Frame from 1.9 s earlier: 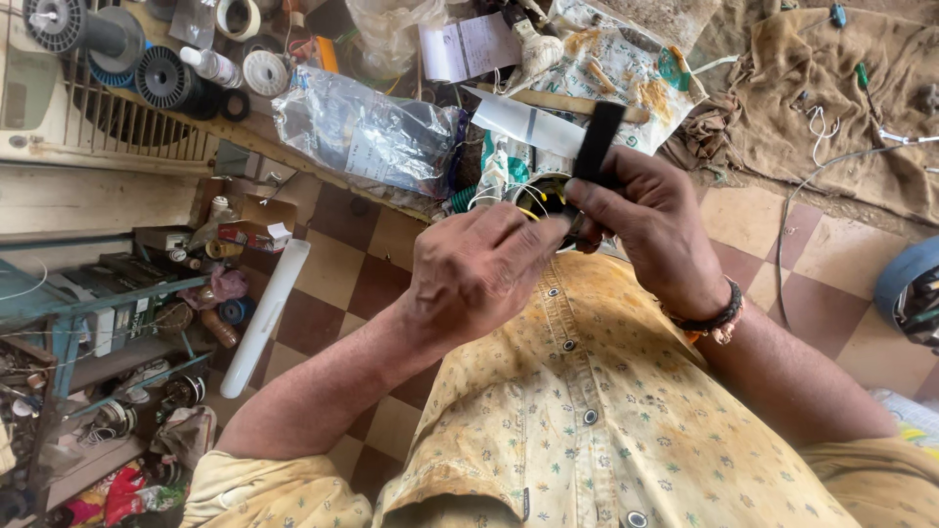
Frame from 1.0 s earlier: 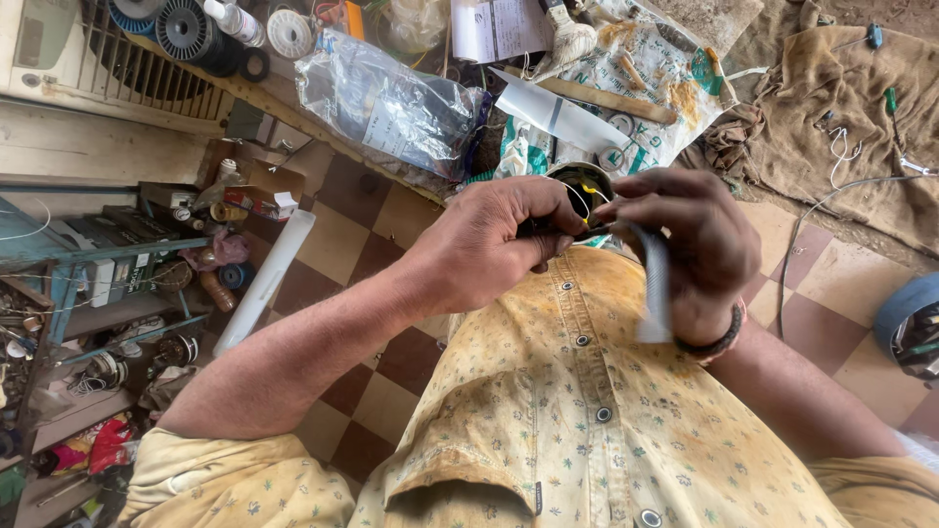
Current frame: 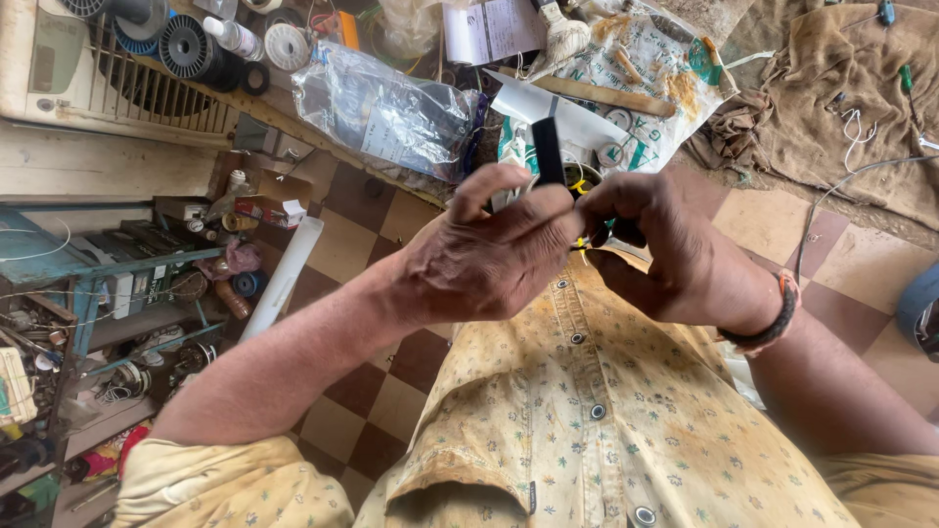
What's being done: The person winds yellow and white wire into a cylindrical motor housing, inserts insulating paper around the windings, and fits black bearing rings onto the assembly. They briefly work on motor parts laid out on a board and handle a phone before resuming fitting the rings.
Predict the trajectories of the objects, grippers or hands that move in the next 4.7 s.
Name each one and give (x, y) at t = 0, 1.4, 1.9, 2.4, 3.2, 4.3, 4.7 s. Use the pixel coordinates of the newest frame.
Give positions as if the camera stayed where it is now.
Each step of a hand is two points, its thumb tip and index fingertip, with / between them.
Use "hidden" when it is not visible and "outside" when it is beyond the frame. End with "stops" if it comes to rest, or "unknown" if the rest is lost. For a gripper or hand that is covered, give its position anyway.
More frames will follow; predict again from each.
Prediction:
black tape strip: (547, 153) (493, 271) (650, 207) (593, 153) (586, 310) (574, 253) (658, 276)
white and yellow motor wires: (580, 213) (555, 192) (572, 188) (554, 184) (569, 198) (546, 196) (568, 198)
left hand: (558, 241)/(562, 234) (540, 230)/(544, 231) (553, 230)/(558, 222) (555, 222)/(563, 205) (554, 234)/(562, 225) (555, 251)/(562, 242) (557, 247)/(563, 238)
right hand: (593, 260)/(596, 197) (558, 244)/(557, 252) (603, 183)/(614, 173) (579, 200)/(568, 188) (577, 274)/(574, 282) (570, 233)/(569, 201) (601, 218)/(616, 208)

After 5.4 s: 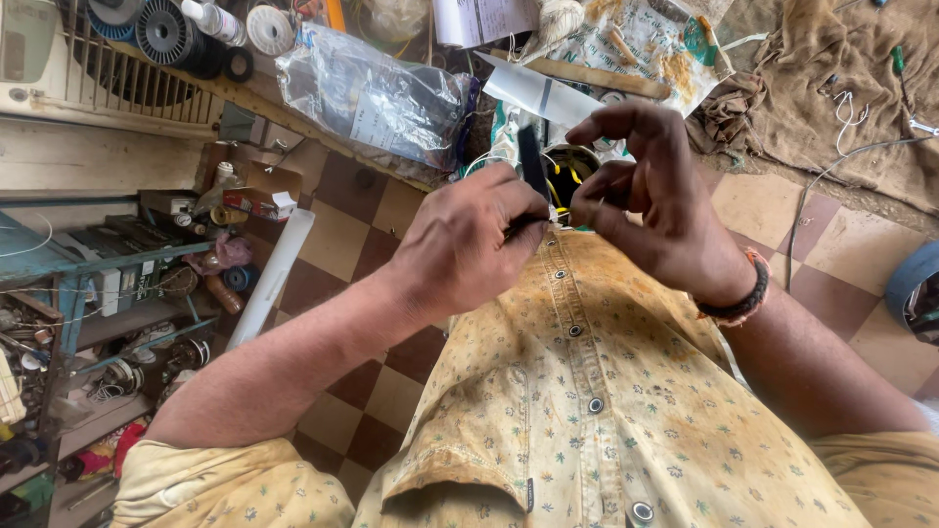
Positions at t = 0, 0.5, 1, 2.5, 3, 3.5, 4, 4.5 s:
black tape strip: (531, 164) (605, 298) (581, 162) (549, 205) (656, 243) (588, 153) (553, 237) (556, 137)
white and yellow motor wires: (560, 188) (549, 184) (533, 178) (562, 197) (560, 194) (532, 177) (542, 189) (544, 188)
left hand: (540, 226)/(539, 215) (536, 223)/(546, 218) (533, 220)/(539, 207) (541, 241)/(536, 240) (546, 231)/(551, 227) (548, 211)/(556, 202) (536, 228)/(545, 228) (564, 211)/(545, 193)
right hand: (579, 202)/(600, 120) (556, 250)/(557, 236) (555, 194)/(548, 189) (576, 238)/(585, 166) (589, 213)/(592, 201) (553, 184)/(546, 175) (560, 207)/(558, 173) (559, 161)/(553, 152)

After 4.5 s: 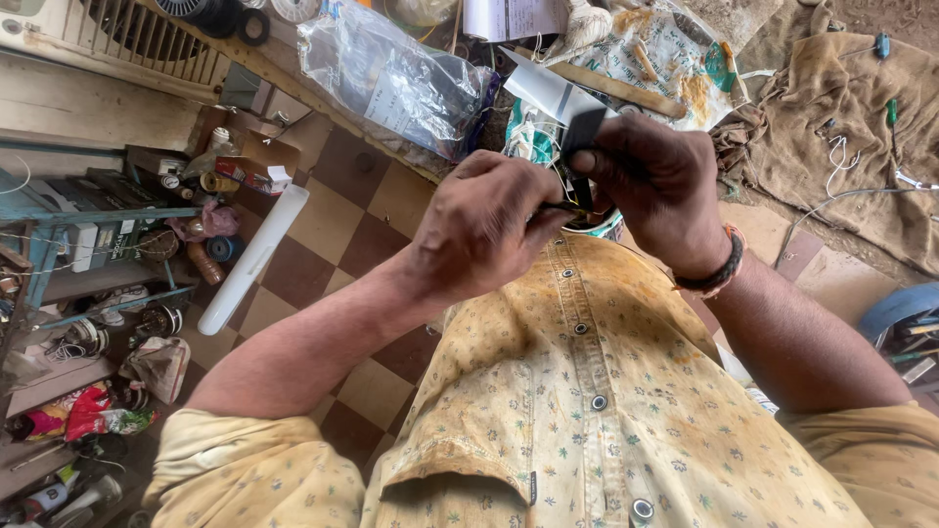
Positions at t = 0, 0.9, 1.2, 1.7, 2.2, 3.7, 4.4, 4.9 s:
black tape strip: (581, 135) (587, 258) (596, 128) (541, 212) (539, 267) (503, 262) (630, 208) (691, 203)
white and yellow motor wires: (563, 185) (568, 168) (574, 204) (569, 193) (572, 183) (571, 176) (587, 173) (605, 160)
left hand: (580, 210)/(565, 189) (546, 225)/(550, 200) (573, 208)/(557, 172) (552, 220)/(539, 213) (554, 213)/(560, 173) (560, 225)/(573, 224) (588, 231)/(588, 215) (639, 221)/(632, 207)
right hand: (581, 160)/(576, 150) (573, 219)/(562, 200) (576, 155)/(571, 149) (591, 220)/(586, 147) (584, 236)/(555, 217) (581, 217)/(558, 210) (610, 202)/(617, 196) (659, 183)/(669, 179)

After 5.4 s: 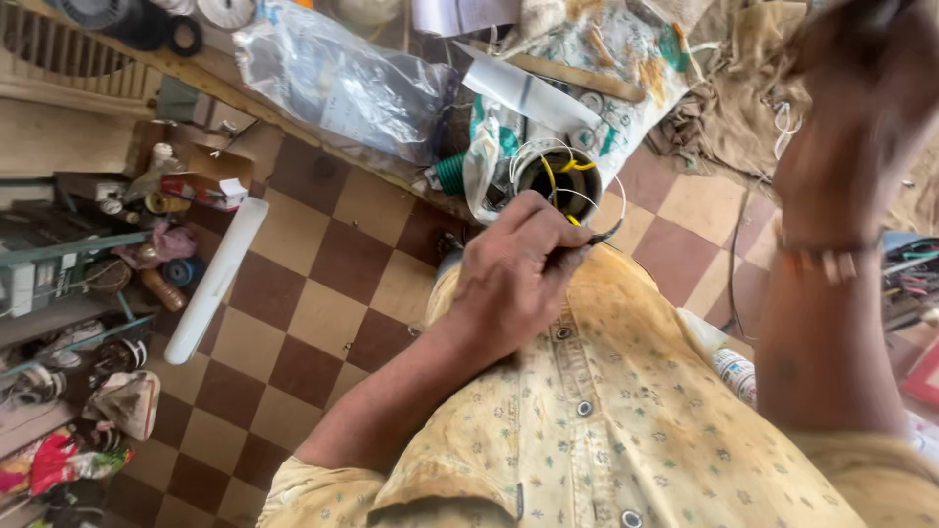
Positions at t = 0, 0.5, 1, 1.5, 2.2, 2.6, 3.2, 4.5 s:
black tape strip: (678, 184) (700, 171) outside (589, 30) stops
white and yellow motor wires: (572, 191) (553, 200) (545, 199) (561, 310) (564, 253) (563, 235) (559, 249) (560, 254)
left hand: (588, 251)/(582, 244) (558, 279)/(552, 261) (509, 291)/(498, 286) (546, 376)/(535, 362) (574, 325)/(564, 301) (590, 296)/(575, 278) (584, 308)/(571, 293) (582, 312)/(570, 300)
right hand: (785, 78)/(783, 75) (677, 213)/(653, 228) (618, 25)/(620, 31) outside outside outside outside outside

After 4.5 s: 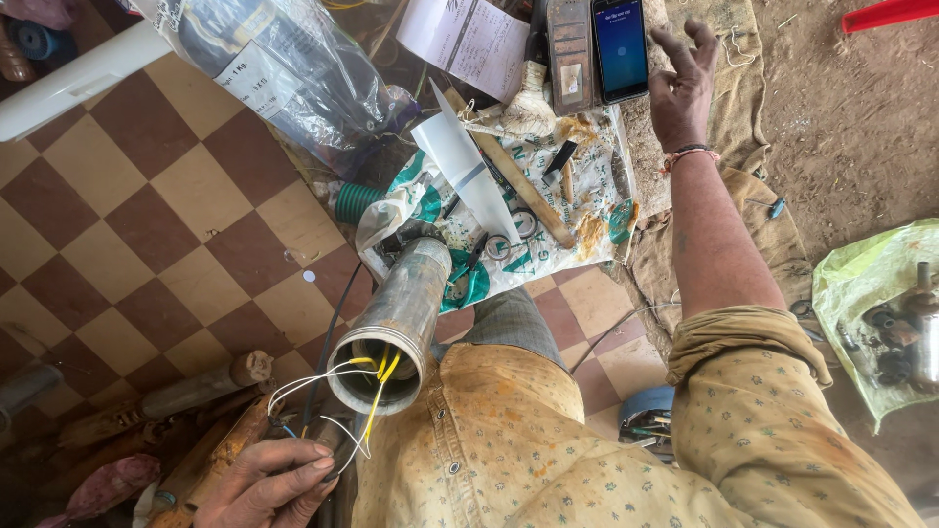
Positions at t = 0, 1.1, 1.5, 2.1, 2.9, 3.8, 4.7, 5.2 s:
white and yellow motor wires: (358, 399) (356, 399) (355, 396) (348, 399) (366, 398) (344, 399) (340, 381) (322, 377)
smartphone in a brown flip case: (613, 51) (612, 44) (619, 46) (623, 53) (595, 85) (595, 85) (603, 57) hidden
left hand: (334, 474)/(324, 464) (330, 475)/(323, 462) (329, 475)/(323, 463) (328, 484)/(322, 474) (345, 484)/(331, 472) (323, 439)/(310, 437) (297, 428)/(300, 427) (304, 413)/(304, 418)
right hand: (661, 63)/(646, 15) (570, 114)/(589, 51) (625, 44)/(698, 20) (653, 22)/(667, 14) unknown

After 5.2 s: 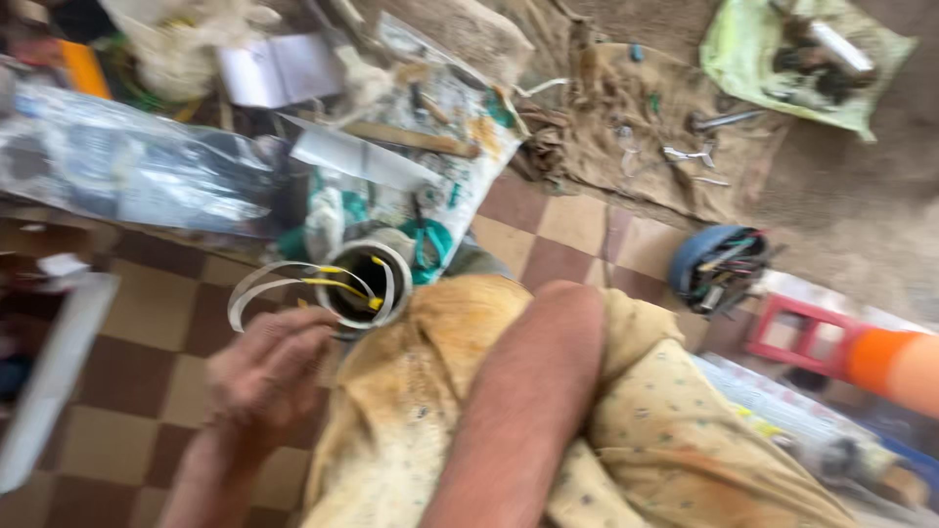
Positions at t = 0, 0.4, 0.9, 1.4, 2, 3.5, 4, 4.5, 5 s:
white and yellow motor wires: (323, 287) (320, 285) (302, 279) (305, 279) (317, 282) (318, 284) (299, 296) (294, 305) (285, 298)
black ring-shaped tape roll: hidden hidden hidden hidden (445, 206) (423, 316) (399, 330) (405, 330) (419, 314)
left hand: (333, 330)/(333, 328) (344, 325)/(355, 318) (325, 315)/(321, 318) (340, 314)/(331, 313) (342, 318)/(332, 328) (336, 315)/(340, 307) (368, 345)/(365, 321) (377, 340)/(373, 325) (356, 334)/(345, 326)

